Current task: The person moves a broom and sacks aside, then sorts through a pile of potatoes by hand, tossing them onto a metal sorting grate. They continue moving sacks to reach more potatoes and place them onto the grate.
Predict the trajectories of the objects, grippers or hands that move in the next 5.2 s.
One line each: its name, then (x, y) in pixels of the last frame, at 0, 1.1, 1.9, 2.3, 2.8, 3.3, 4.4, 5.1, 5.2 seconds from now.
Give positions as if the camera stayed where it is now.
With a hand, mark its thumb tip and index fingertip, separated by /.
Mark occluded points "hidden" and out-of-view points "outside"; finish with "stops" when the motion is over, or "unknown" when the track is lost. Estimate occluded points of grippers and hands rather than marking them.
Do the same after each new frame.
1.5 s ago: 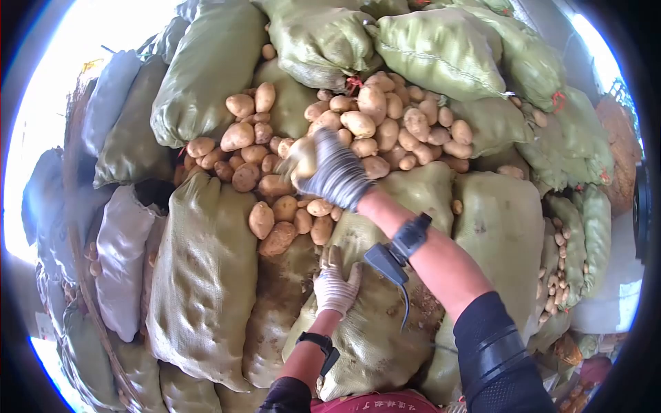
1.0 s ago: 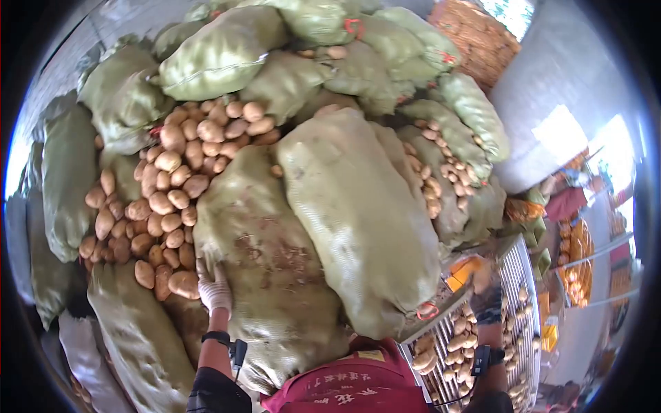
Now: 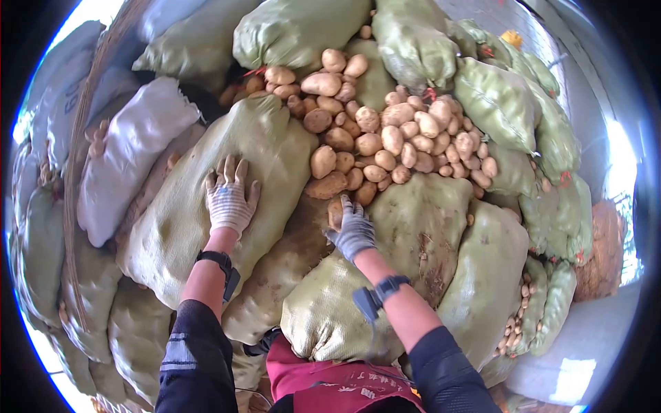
large tan potato: (337, 213) (339, 235) (475, 355) hidden hidden hidden hidden hidden hidden
rough oblong brown potato: (326, 186) (314, 206) (330, 239) (330, 239) (330, 239) (341, 192) (469, 343) hidden hidden
oval tan potato: (323, 161) (323, 161) (323, 161) (323, 161) (323, 161) (323, 161) (491, 320) hidden hidden
right hand: (329, 232)/(349, 198) (320, 223)/(325, 190) (489, 345)/(485, 337) outside (346, 265)/(359, 235) (325, 190)/(342, 168) (485, 334)/(476, 328) (505, 387)/(506, 383) (505, 317)/(509, 309)

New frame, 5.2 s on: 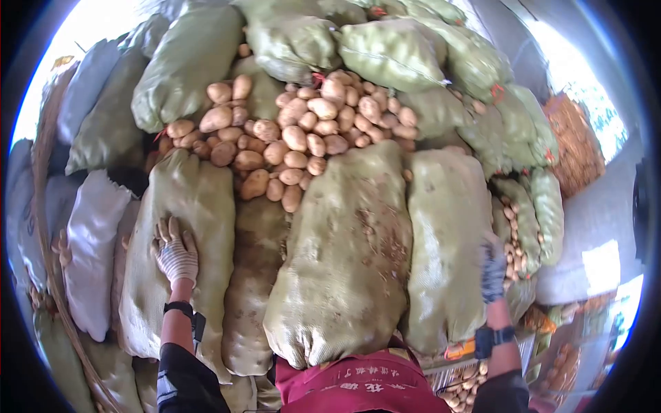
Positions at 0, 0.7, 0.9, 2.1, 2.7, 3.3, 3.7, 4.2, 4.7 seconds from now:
small oval potato: (292, 177) (292, 177) (292, 177) (292, 177) (292, 177) (292, 177) (271, 194) (256, 201) (257, 202)
right hand: (482, 253)/(483, 243) (290, 172)/(288, 134) (299, 185)/(284, 154) (512, 374)/(511, 373) (324, 211)/(329, 180) (266, 208)/(266, 179) (276, 205)/(282, 180) (260, 210)/(262, 179) (260, 216)/(262, 188)

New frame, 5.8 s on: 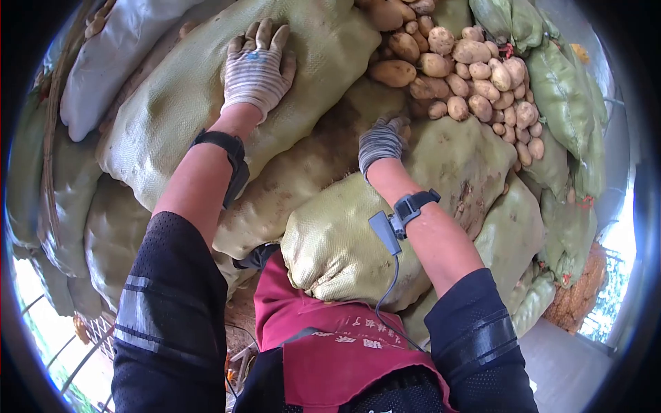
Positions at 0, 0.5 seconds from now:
small oval potato: (401, 128) (448, 204)
right hand: (375, 148)/(382, 136) (444, 185)/(448, 172)

